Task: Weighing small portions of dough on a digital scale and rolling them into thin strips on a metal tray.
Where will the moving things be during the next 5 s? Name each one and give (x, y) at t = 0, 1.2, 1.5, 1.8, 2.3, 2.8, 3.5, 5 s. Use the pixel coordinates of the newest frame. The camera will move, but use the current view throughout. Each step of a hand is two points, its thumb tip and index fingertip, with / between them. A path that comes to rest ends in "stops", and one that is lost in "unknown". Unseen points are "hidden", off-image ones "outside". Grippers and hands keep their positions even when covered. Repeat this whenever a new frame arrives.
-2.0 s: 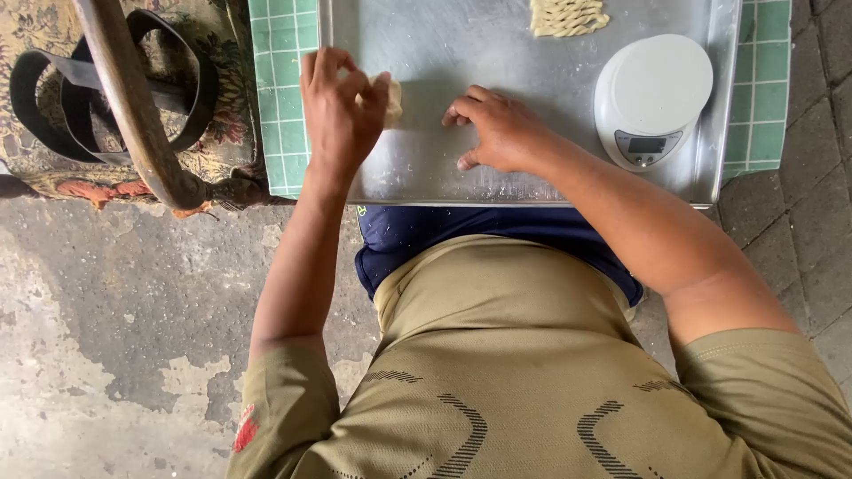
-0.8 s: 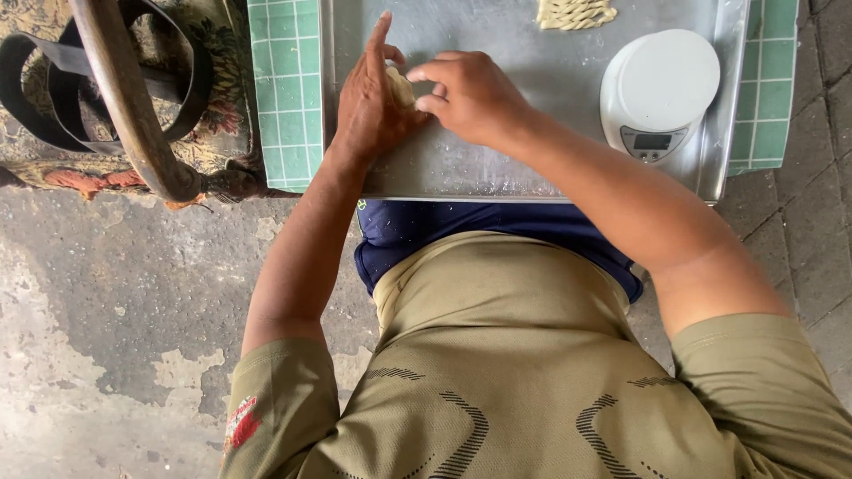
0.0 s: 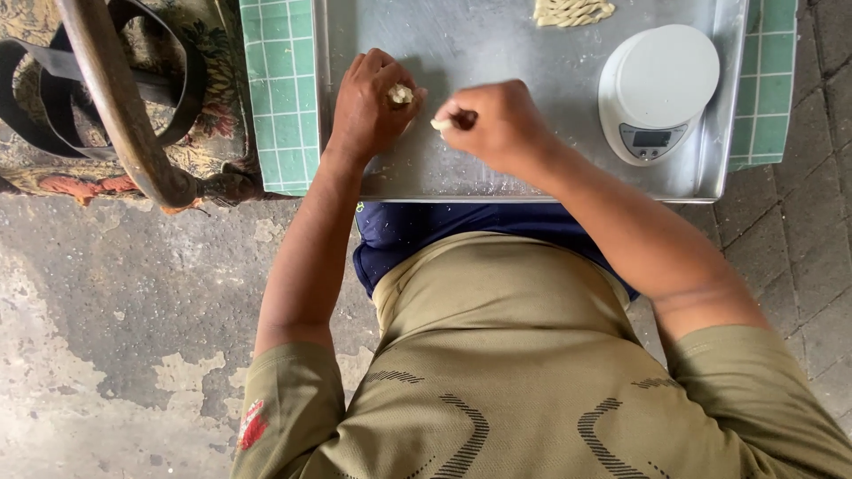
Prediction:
large dough ball: (399, 96) (396, 109) (388, 97) (378, 107) stops
small dough piece: (441, 124) (541, 132) (527, 153) (514, 178) (521, 165) (520, 158) (511, 159) (624, 102)
left hand: (421, 91)/(405, 85) (420, 115)/(406, 94) (386, 93)/(396, 84) (382, 75)/(349, 4) (428, 100)/(420, 76) (509, 162)/(517, 144) (509, 166)/(507, 150) (450, 142)/(448, 137)
right hand: (447, 126)/(438, 123) (565, 113)/(531, 118) (530, 162)/(530, 149) (511, 182)/(503, 162) (523, 163)/(518, 153) (524, 147)/(524, 143) (507, 166)/(513, 146) (626, 103)/(625, 94)

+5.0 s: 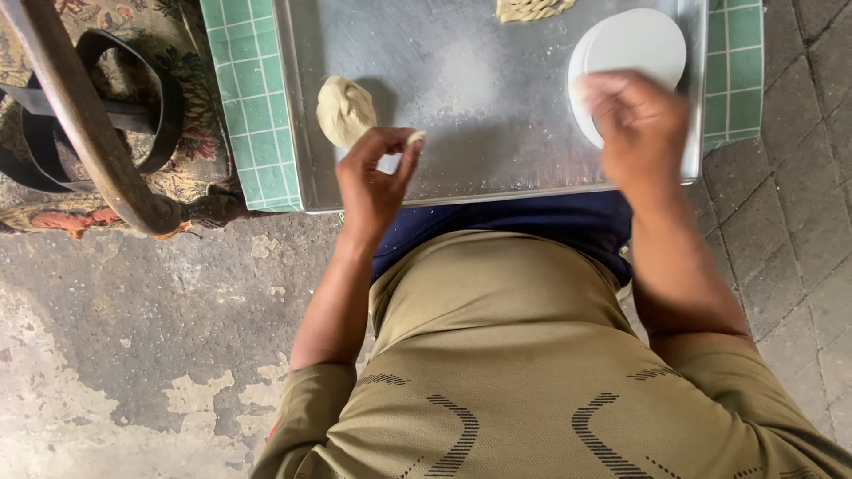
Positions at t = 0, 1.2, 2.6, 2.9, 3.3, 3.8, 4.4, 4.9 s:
small dough piece: (580, 88) (641, 57) stops
left hand: (418, 143)/(416, 138) (350, 102)/(341, 103) (467, 173)/(462, 164) (469, 177)/(472, 175) (471, 171)/(477, 175) (352, 108)/(349, 97) (350, 113)/(343, 87) (354, 104)/(319, 68)
right hand: (588, 88)/(586, 79) (710, 48)/(710, 26) (482, 169)/(473, 149) (475, 171)/(474, 161) (475, 170)/(479, 162) (630, 63)/(627, 47) (622, 73)/(645, 45) (701, 38)/(680, 28)

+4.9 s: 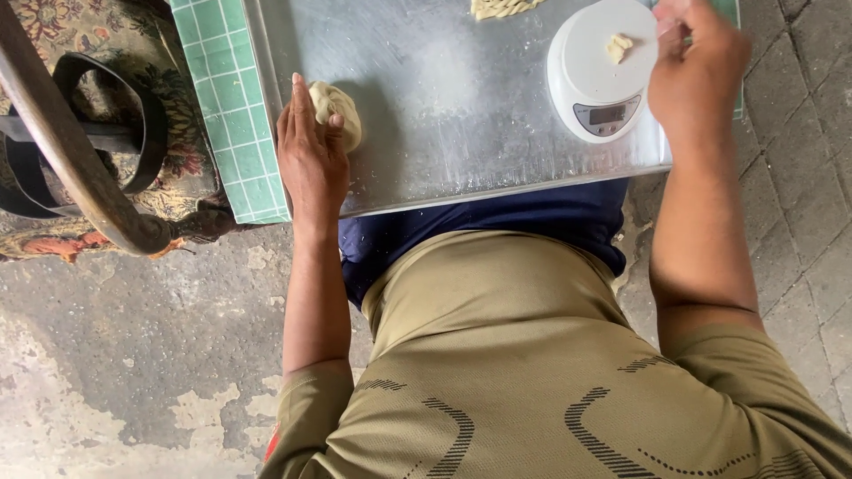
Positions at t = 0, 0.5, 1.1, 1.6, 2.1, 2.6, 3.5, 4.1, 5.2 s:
left hand: (334, 112)/(296, 79) (340, 111)/(308, 81) (341, 112)/(309, 82) (342, 129)/(318, 93) (320, 116)/(329, 108) (340, 114)/(326, 109) (396, 160)/(369, 137) (432, 190)/(428, 184) (322, 117)/(321, 107)
right hand: (676, 24)/(654, 15) (687, 31)/outside (686, 30)/outside (621, 39)/(643, 3) (486, 127)/(488, 98) (452, 162)/(447, 140) (413, 160)/(401, 139) (426, 186)/(426, 174) (648, 45)/(630, 40)

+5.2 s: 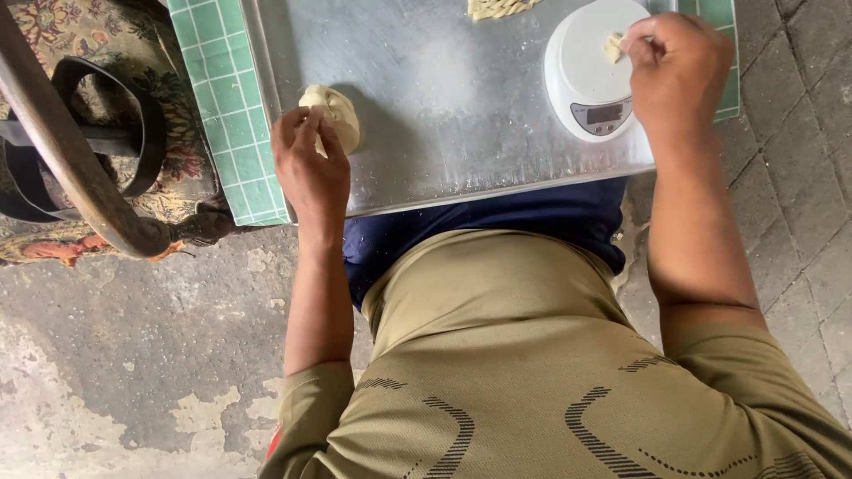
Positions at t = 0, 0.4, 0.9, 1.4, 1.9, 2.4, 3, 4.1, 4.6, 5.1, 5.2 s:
small dough piece: (614, 48) (614, 48) (614, 48) (614, 48) (614, 48) (613, 43) (513, 95) hidden (467, 165) (460, 169) (458, 170)
left hand: (320, 119)/(319, 108) (318, 118)/(314, 105) (316, 117)/(319, 108) (319, 116)/(314, 108) (307, 115)/(302, 108) (317, 116)/(294, 107) (434, 148)/(420, 119) (456, 144)/(479, 146) (458, 159)/(484, 163) (455, 150)/(479, 167) (459, 155)/(486, 160)
right hand: (644, 44)/(627, 39) (654, 42)/(631, 18) (681, 27)/(667, 7) (679, 28)/(667, 7) (686, 30)/(659, 13) (609, 54)/(618, 30) (522, 89)/(526, 76) (442, 180)/(437, 145) (456, 167)/(450, 153) (446, 178)/(437, 141) (446, 180)/(445, 151)

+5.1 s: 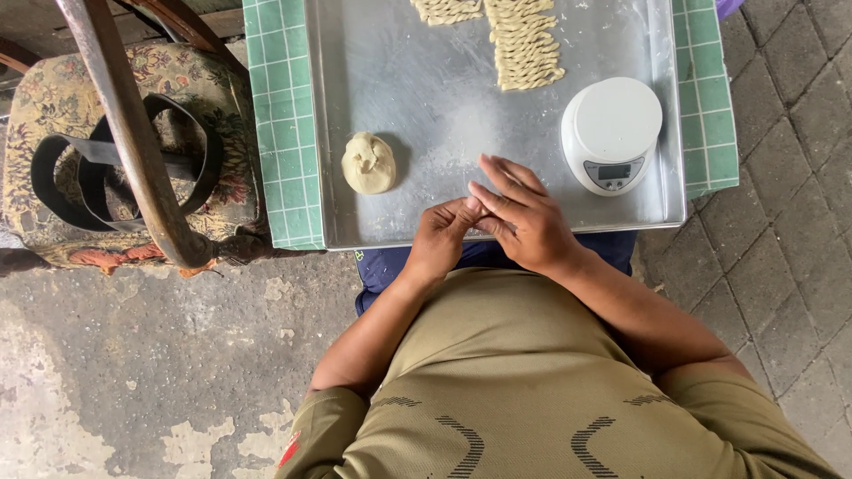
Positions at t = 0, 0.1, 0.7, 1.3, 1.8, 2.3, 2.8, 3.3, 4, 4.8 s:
left hand: (482, 195)/(502, 211) (485, 199)/(508, 206) (487, 206)/(502, 212) (481, 207)/(499, 211) (475, 200)/(500, 212) (484, 204)/(499, 209) (481, 200)/(515, 213) (483, 208)/(494, 219) (488, 209)/(503, 211) (488, 219)/(497, 216)
right hand: (472, 218)/(468, 185) (472, 219)/(473, 194) (479, 222)/(466, 181) (483, 216)/(473, 194) (476, 217)/(476, 193) (480, 215)/(473, 178) (483, 215)/(481, 198) (474, 229)/(471, 181) (477, 221)/(484, 210) (474, 233)/(488, 219)

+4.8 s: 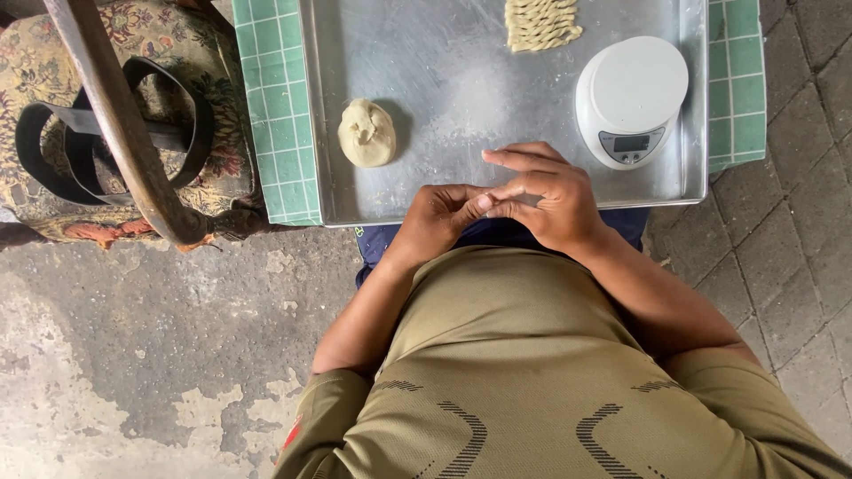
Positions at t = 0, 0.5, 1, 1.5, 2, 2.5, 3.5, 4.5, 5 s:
left hand: (494, 195)/(503, 192) (465, 167)/(475, 195) (502, 219)/(483, 213) (497, 218)/(483, 213) (497, 220)/(482, 215) (499, 220)/(483, 217) (500, 218)/(483, 215) (462, 128)/(457, 82) (463, 131)/(456, 90)
right hand: (478, 210)/(493, 195) (484, 157)/(465, 125) (395, 96)/(405, 35) (442, 167)/(439, 107) (429, 156)/(424, 96) (402, 121)/(405, 58) (401, 115)/(410, 44) (473, 124)/(456, 80) (472, 128)/(468, 82)

